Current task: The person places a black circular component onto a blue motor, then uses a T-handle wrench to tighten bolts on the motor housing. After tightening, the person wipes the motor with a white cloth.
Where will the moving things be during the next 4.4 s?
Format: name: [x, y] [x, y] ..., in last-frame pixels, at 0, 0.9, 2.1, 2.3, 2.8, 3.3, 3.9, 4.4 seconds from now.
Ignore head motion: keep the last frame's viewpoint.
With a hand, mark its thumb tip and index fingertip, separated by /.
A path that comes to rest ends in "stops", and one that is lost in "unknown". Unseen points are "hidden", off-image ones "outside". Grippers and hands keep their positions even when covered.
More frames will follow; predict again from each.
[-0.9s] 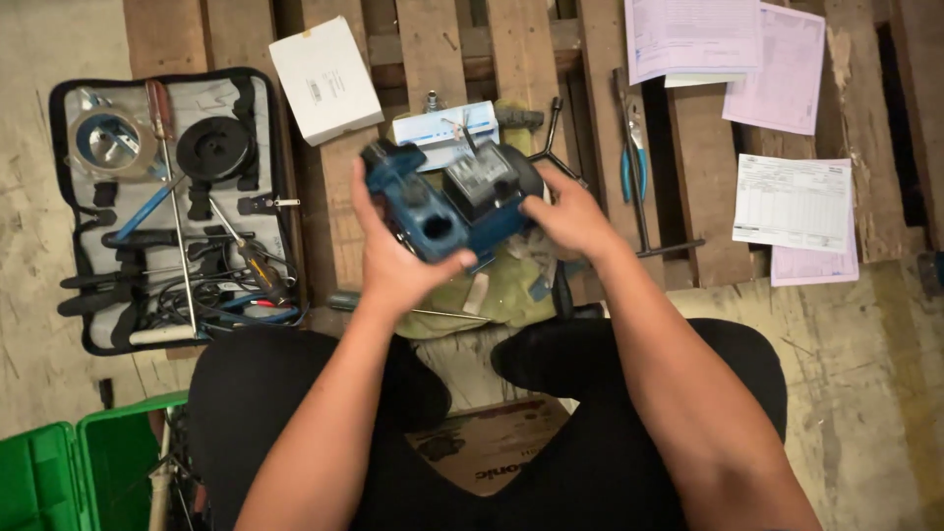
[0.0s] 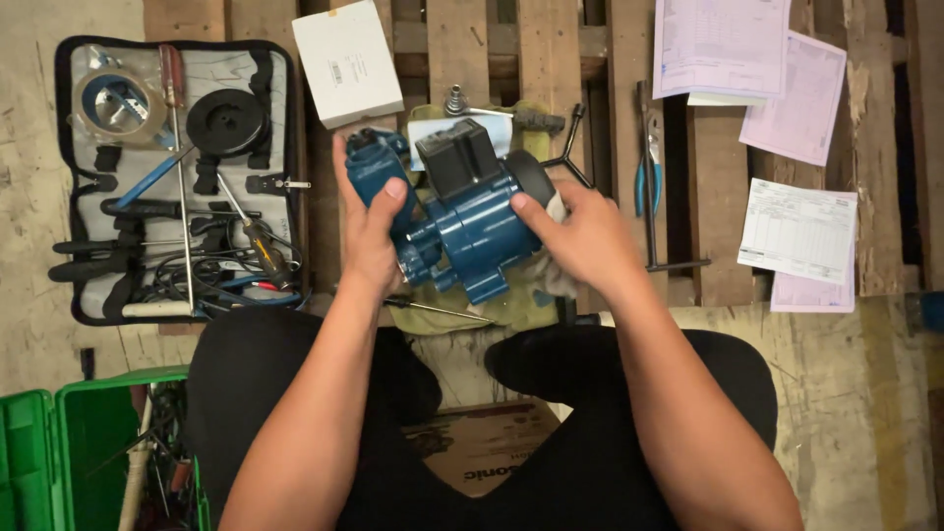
blue pump motor: [454, 214] [444, 215] [425, 199] [419, 197] [425, 196] [422, 195] [424, 197] [429, 204]
white cloth: [552, 263] [527, 259] [474, 238] [470, 212] [482, 199] [462, 191] [455, 192] [481, 225]
left hand: [398, 176]/[333, 134] [399, 162]/[366, 152] [381, 198]/[356, 176] [382, 201]/[358, 177] [380, 207]/[361, 179] [384, 206]/[361, 177] [385, 206]/[363, 177] [351, 203]/[364, 177]
right hand: [509, 200]/[534, 208] [502, 211]/[520, 218] [450, 293]/[438, 252] [414, 251]/[429, 194] [429, 220]/[424, 208] [431, 207]/[430, 197] [436, 213]/[443, 202] [447, 244]/[451, 234]

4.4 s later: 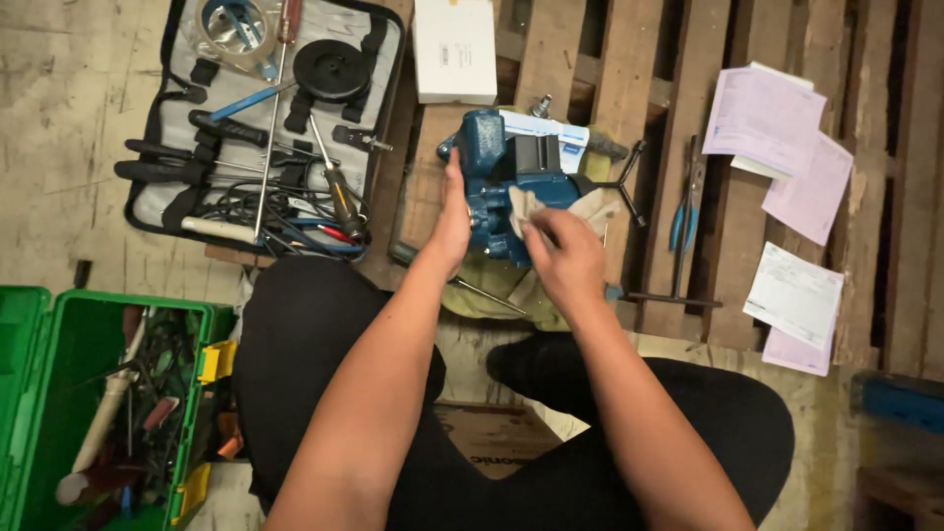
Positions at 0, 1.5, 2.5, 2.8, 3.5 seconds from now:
blue pump motor: [513, 189] [518, 191] [521, 192] [522, 193] [538, 203]
white cloth: [561, 217] [575, 234] [563, 239] [569, 245] [583, 255]
left hand: [449, 169]/[454, 151] [473, 166]/[457, 148] [490, 187]/[458, 149] [494, 189]/[460, 151] [510, 246]/[474, 190]
right hand: [523, 227]/[530, 219] [551, 260]/[556, 246] [499, 268]/[491, 245] [570, 268]/[551, 256] [559, 266]/[564, 249]

